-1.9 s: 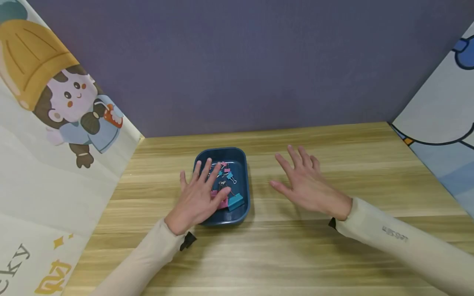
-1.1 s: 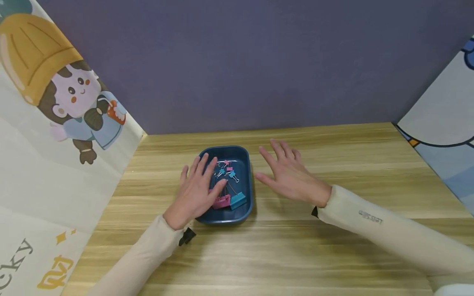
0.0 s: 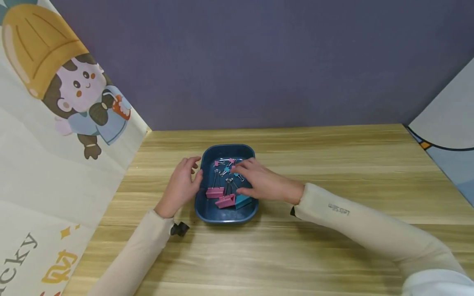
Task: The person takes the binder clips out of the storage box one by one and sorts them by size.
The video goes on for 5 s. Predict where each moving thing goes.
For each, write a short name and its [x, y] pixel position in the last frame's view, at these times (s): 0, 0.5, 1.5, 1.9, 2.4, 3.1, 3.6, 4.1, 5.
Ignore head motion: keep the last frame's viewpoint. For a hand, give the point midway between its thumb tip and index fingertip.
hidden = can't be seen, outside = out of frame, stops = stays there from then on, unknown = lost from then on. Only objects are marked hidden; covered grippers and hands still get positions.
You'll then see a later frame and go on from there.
large pink binder clip: [226, 201] [226, 201] [225, 197] [231, 187] [252, 167] [271, 160] [273, 163] [274, 168] [274, 168]
right hand: [235, 183] [229, 198] [231, 198] [237, 189] [259, 171] [277, 163] [280, 165] stops

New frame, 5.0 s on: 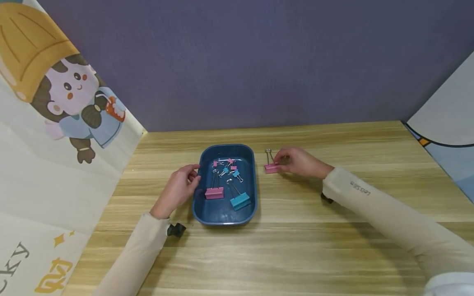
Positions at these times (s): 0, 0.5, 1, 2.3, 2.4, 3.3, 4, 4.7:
large pink binder clip: [214, 192] [214, 192] [214, 192] [214, 192] [214, 192] [214, 194] [219, 187] [241, 164]
right hand: [278, 167] [267, 162] [248, 169] [224, 191] [223, 192] [220, 195] [225, 189] [249, 167]

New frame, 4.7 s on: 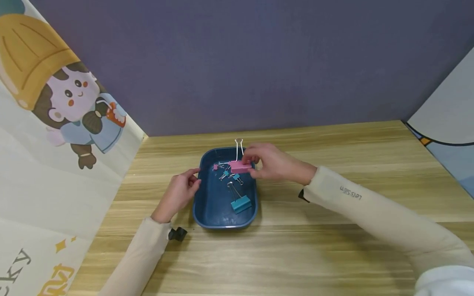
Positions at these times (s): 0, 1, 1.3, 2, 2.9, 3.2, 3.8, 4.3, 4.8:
large pink binder clip: [240, 167] [283, 162] [290, 164] [294, 167] [290, 170] stops
right hand: [249, 169] [290, 165] [299, 166] [301, 169] [297, 171] [297, 169] [282, 166] [268, 170] [262, 173]

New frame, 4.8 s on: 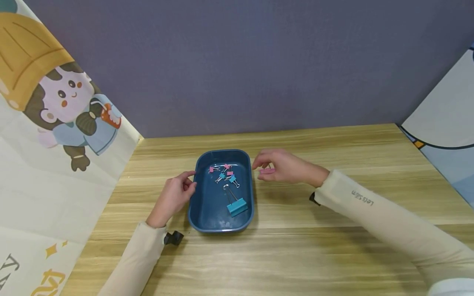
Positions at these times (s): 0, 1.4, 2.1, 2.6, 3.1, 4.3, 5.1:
large teal binder clip: [237, 206] [237, 206] [235, 207] [235, 207] [233, 207] [249, 178] [273, 170]
right hand: [257, 176] [234, 205] [237, 207] [236, 210] [234, 210] [249, 181] [274, 174]

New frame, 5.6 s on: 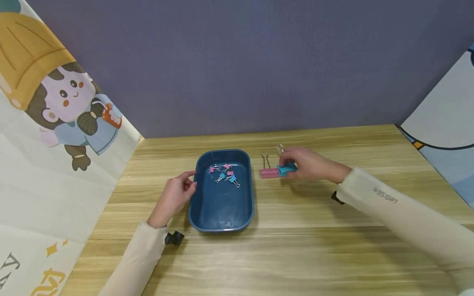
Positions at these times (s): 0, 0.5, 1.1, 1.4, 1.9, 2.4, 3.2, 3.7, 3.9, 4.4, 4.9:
large teal binder clip: [287, 169] [303, 168] stops
right hand: [286, 173] [304, 170] [306, 173] [304, 174] [304, 170] [290, 167] [259, 164] [242, 167] [238, 169] [229, 173] [229, 180]

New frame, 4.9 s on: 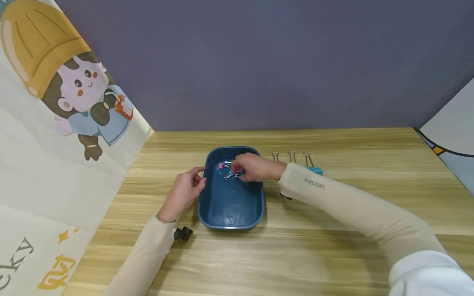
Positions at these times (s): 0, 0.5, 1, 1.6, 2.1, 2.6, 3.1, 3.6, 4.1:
small teal binder clip: [242, 176] [242, 176] hidden hidden hidden [245, 160] [260, 158] [278, 168] [284, 193]
right hand: [239, 177] [242, 176] [242, 179] [242, 178] [237, 173] [243, 164] [257, 164] [276, 176] [286, 200]

